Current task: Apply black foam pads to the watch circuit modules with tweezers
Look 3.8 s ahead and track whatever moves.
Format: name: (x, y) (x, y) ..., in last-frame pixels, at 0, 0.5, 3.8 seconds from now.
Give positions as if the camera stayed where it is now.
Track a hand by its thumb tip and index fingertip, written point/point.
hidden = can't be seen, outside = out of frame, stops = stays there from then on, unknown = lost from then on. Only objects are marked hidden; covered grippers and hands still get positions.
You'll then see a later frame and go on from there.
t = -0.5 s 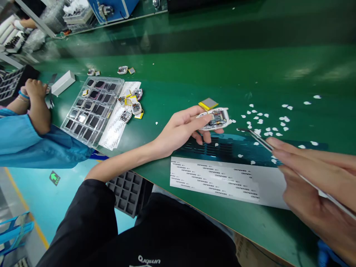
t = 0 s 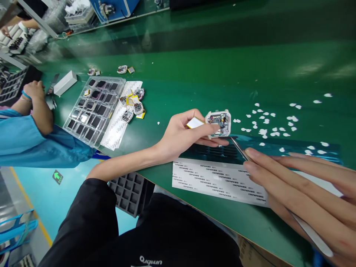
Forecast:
white watch circuit module with battery: (218, 124) (221, 131) (182, 71)
white watch circuit module with battery: (138, 108) (138, 108) (263, 155)
left hand: (224, 126)/(203, 129) (239, 131)/(206, 135) (259, 151)/(279, 136)
right hand: (268, 189)/(247, 172) (258, 188)/(239, 171) (271, 164)/(292, 142)

